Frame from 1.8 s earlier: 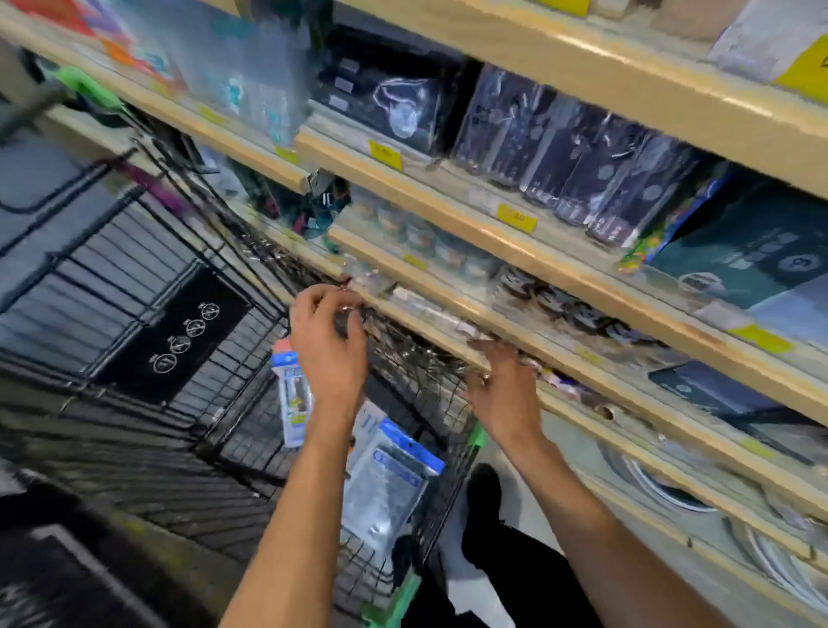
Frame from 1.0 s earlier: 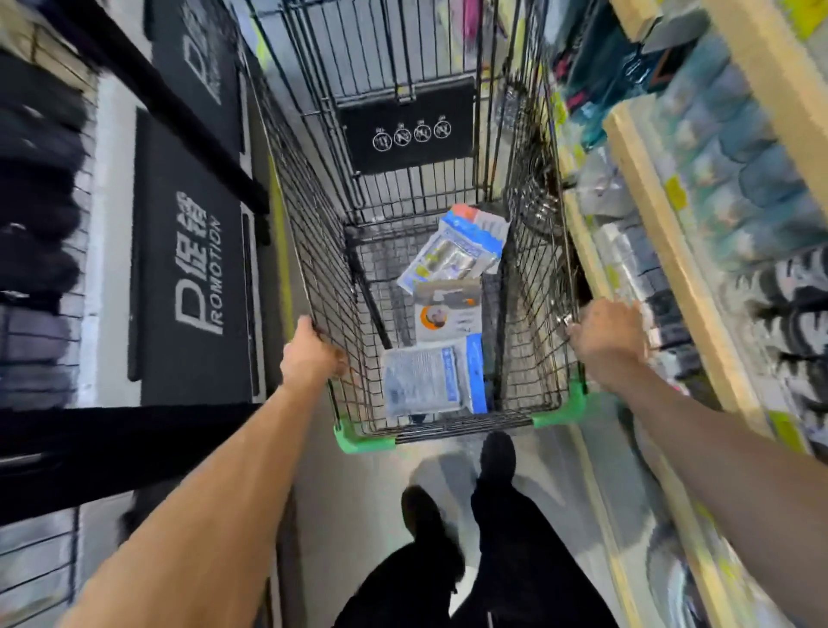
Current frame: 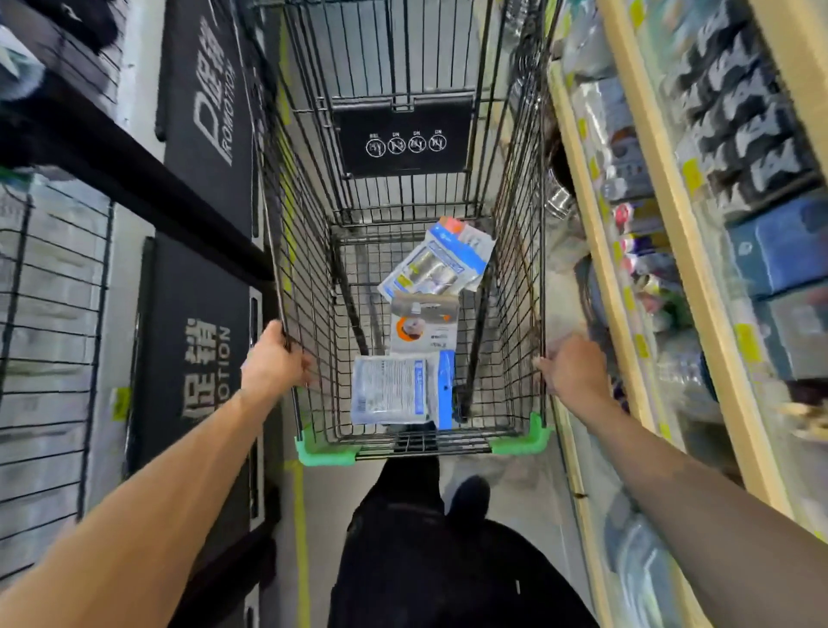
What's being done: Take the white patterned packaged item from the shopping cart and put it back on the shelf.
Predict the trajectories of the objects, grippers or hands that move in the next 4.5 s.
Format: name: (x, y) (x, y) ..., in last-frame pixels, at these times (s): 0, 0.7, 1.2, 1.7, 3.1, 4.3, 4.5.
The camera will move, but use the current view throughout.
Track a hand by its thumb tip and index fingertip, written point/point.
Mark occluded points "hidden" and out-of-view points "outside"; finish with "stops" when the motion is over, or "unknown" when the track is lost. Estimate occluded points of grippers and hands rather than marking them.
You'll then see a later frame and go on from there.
black wire shopping cart with green corners: (411, 253) (405, 325) stops
white and dark gray cartoon package: (424, 324) (424, 324) (416, 373) (448, 274) (455, 318) outside outside
white and pink cartoon package: (466, 238) (466, 238) (466, 238) hidden (469, 269) outside outside
left hand: (295, 353)/(296, 341) (419, 390)/(420, 354) (426, 375)/(419, 361) (440, 304)/(439, 288) (455, 273)/(442, 257) outside outside
right hand: (534, 360)/(550, 370) (475, 398)/(464, 384) (435, 418)/(436, 417) (463, 309)/(472, 303) (456, 360)/(471, 355) outside outside

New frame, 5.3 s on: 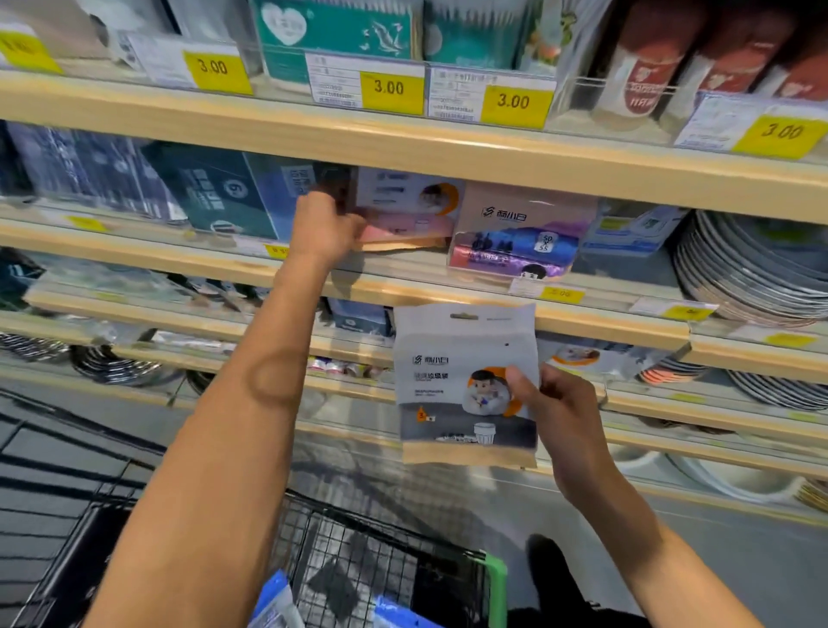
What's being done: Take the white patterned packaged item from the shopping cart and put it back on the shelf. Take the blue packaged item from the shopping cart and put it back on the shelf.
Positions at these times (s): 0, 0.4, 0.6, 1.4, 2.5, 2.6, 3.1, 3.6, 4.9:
white and dark gray cartoon package: (466, 385) (448, 308) (399, 267) (411, 221) hidden hidden hidden hidden hidden
white and pink cartoon package: (408, 207) (390, 194) (390, 194) hidden hidden hidden hidden hidden hidden
blue-topped garbage bag package: (404, 616) (404, 616) (404, 616) (404, 616) (404, 616) outside outside (394, 626) (321, 611)
blue-topped garbage bag package: (276, 606) (276, 606) (276, 606) (276, 606) (276, 606) (276, 606) (276, 606) (276, 606) outside
left hand: (362, 219)/(353, 215) (347, 216)/(357, 246) (371, 287)/(362, 253) (391, 212)/(358, 197) outside outside outside outside outside
right hand: (506, 370)/(494, 375) (487, 298)/(478, 305) (438, 251)/(438, 260) (488, 360)/(473, 367) (335, 618)/(337, 624) outside outside outside outside

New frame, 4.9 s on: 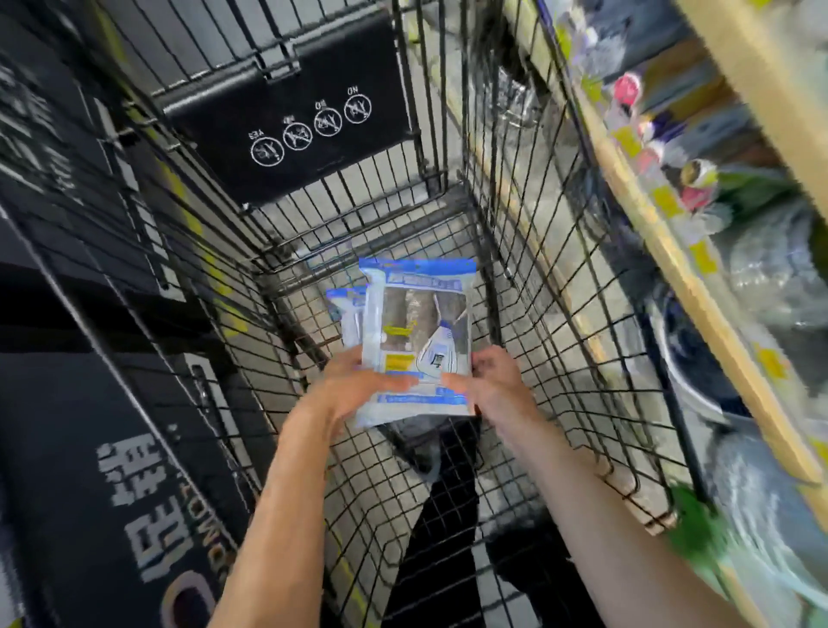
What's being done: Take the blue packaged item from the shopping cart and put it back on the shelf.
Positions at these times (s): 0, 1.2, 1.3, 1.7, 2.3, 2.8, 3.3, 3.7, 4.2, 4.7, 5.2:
blue-topped garbage bag package: (352, 324) outside outside outside outside hidden hidden hidden hidden hidden hidden

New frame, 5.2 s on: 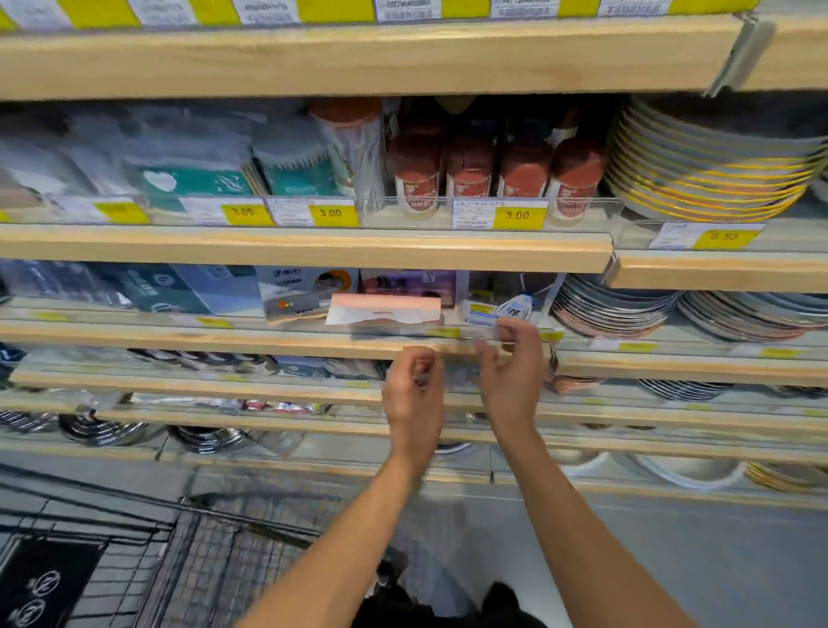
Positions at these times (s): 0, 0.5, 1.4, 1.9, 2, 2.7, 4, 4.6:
white and dark gray cartoon package: (304, 291) (304, 291) (308, 290) (315, 290) (316, 290) (321, 295) (314, 293) (321, 295)
pink and purple printed package: (384, 308) (403, 292) (406, 301) (399, 294) (399, 293) (411, 296) (422, 294) (432, 297)
left hand: (434, 363)/(435, 353) (364, 297)/(357, 306) (313, 294)/(300, 308) (273, 280)/(248, 285) (270, 280)/(249, 287) (287, 288)/(269, 298) (257, 300)/(262, 298) (185, 344)/(185, 344)
right hand: (483, 336)/(499, 323) (436, 302)/(447, 307) (382, 319)/(390, 324) (396, 303)/(410, 291) (396, 304)/(410, 288) (406, 322)/(413, 288) (382, 331)/(383, 301) (273, 361)/(268, 353)

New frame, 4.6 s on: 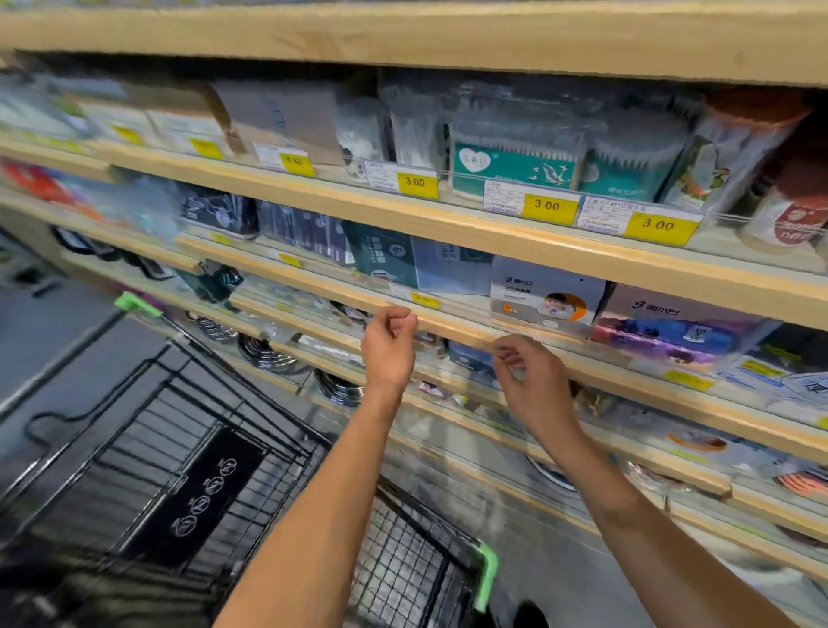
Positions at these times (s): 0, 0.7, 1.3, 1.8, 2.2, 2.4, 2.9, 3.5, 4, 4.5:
left hand: (412, 317)/(410, 316) (395, 247)/(381, 248) (378, 239)/(383, 253) (380, 241)/(394, 238) (327, 259)/(335, 252) (274, 259)/(277, 256) (262, 229)/(252, 222) (258, 226)/(258, 232) (224, 222)/(228, 218) (56, 401)/(36, 398)
right hand: (496, 358)/(491, 348) (467, 322)/(469, 299) (461, 303)/(485, 283) (460, 296)/(484, 286) (401, 294)/(393, 300) (350, 294)/(347, 289) (305, 258)/(320, 252) (312, 251)/(326, 272) (239, 248)/(243, 251) (210, 386)/(226, 387)

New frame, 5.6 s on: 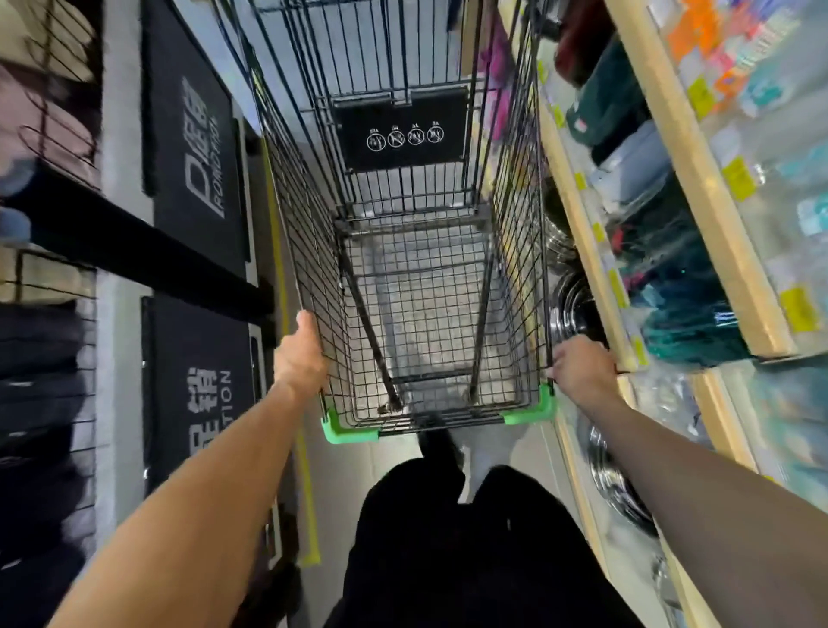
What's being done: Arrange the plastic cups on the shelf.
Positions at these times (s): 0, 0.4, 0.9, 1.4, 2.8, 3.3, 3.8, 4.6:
black wire shopping cart with green corners: (411, 240) (363, 63) outside outside stops
clear pack of plastic cups: (814, 109) (814, 109) (814, 109) (814, 109) (814, 109) (814, 109) (814, 109) (823, 130)
left hand: (304, 357)/(307, 331) (283, 235)/(275, 214) (259, 121)/(241, 96) (348, 18)/(344, 28) (803, 215)/(808, 220) (775, 228)/(794, 242) (824, 238)/(810, 252) outside/(791, 66)
right hand: (555, 372)/(556, 378) (512, 227)/(511, 231) (469, 91)/(462, 99) (481, 24)/(482, 32) outside/(816, 294) (796, 305)/outside (804, 299)/outside outside

